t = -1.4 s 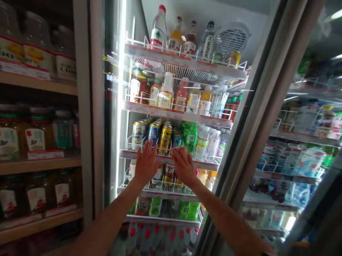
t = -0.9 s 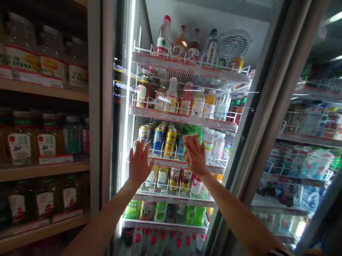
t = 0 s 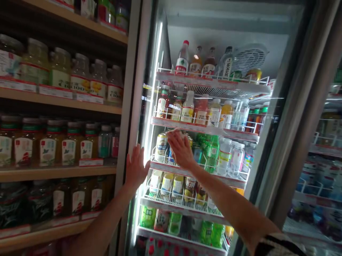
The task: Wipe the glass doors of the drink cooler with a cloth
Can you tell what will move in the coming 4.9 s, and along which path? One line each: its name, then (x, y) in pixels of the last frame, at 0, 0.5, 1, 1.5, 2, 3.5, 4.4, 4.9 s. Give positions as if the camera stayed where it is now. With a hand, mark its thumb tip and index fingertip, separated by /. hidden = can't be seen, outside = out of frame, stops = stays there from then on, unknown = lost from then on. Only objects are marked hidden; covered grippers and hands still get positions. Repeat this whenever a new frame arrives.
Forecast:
small white cloth: (173, 134) (142, 149) (153, 123) (176, 111) (194, 122) (221, 106) (233, 96) (253, 85)
left hand: (149, 160)/(143, 147) (136, 159)/(131, 145) (138, 151)/(132, 137) (156, 132)/(151, 118) (180, 124)/(176, 110) stops
right hand: (173, 154)/(167, 142) (148, 156)/(137, 149) (155, 139)/(145, 130) (174, 130)/(169, 117) (195, 133)/(190, 122) (220, 119)/(218, 107) (223, 110)/(224, 97) (228, 98)/(233, 84)

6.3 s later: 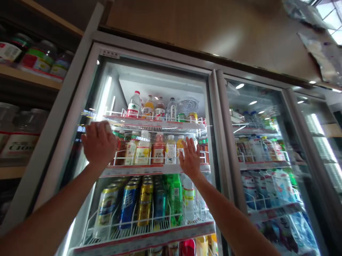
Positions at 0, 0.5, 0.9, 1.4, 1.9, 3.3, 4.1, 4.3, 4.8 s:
small white cloth: (106, 128) (101, 128) (98, 127) (123, 126) (144, 129) (158, 138) (132, 130) (145, 132) (126, 126)

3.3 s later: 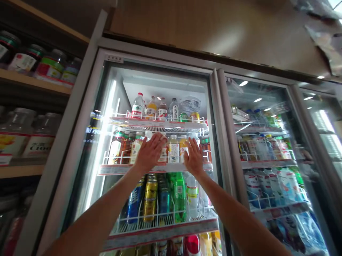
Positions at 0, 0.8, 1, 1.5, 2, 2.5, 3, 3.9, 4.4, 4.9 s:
small white cloth: (159, 138) (135, 131) (147, 132) (130, 128) (133, 128) (142, 134) (160, 137) (132, 128) (159, 135) (168, 140)
left hand: (156, 148)/(161, 138) (142, 141)/(140, 128) (149, 141)/(151, 130) (144, 136)/(141, 124) (142, 136)/(139, 125) (143, 143)/(144, 131) (155, 145)/(158, 134) (148, 136)/(140, 125) (157, 145)/(158, 132) (164, 149)/(168, 138)

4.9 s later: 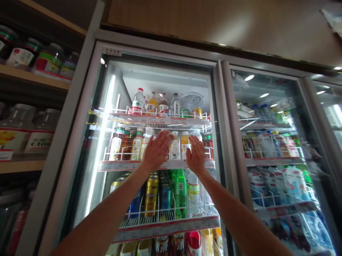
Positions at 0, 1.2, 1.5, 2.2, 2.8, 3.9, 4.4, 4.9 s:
small white cloth: (169, 136) (166, 135) (212, 133) (220, 152) (196, 143) (208, 153) (174, 160) (203, 141)
left hand: (165, 146)/(168, 134) (146, 150)/(140, 136) (146, 151)/(141, 136) (146, 151)/(141, 136) (145, 158)/(138, 142) (149, 166)/(139, 151) unknown
right hand: (188, 148)/(188, 137) (168, 151)/(164, 139) (203, 140)/(206, 128) (213, 160)/(217, 147) (189, 155)/(192, 141) (199, 167)/(200, 153) (181, 171)/(179, 159) (185, 153)/(186, 142)

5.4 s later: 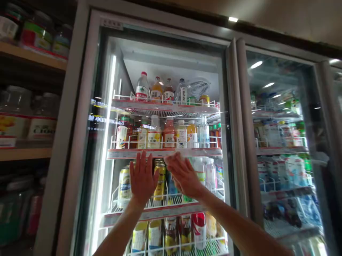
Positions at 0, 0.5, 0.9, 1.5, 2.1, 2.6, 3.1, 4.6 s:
small white cloth: (172, 158) (228, 143) (225, 148) (185, 156) (230, 150) (185, 173) (178, 160) (228, 142)
left hand: (157, 168)/(151, 154) (158, 168)/(152, 154) (158, 168)/(151, 154) (155, 181)/(151, 168) (154, 188)/(151, 174) (152, 206)/(150, 191) (148, 211)/(150, 196) (128, 189)/(119, 173)
right hand: (183, 166)/(178, 154) (211, 158)/(217, 145) (209, 163)/(212, 150) (188, 169)/(182, 157) (223, 168)/(229, 156) (190, 184)/(184, 172) (177, 178)/(170, 167) (221, 161)/(222, 149)

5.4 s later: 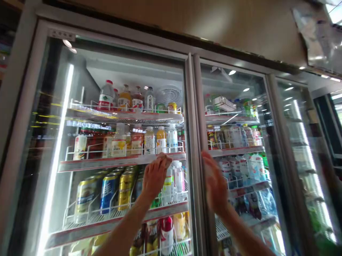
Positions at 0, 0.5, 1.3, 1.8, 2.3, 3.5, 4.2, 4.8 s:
small white cloth: (164, 158) (168, 160) (87, 152) (95, 150) (101, 148) hidden (145, 145) (136, 134)
left hand: (165, 168)/(167, 159) (165, 169)/(170, 161) (101, 154)/(91, 145) unknown

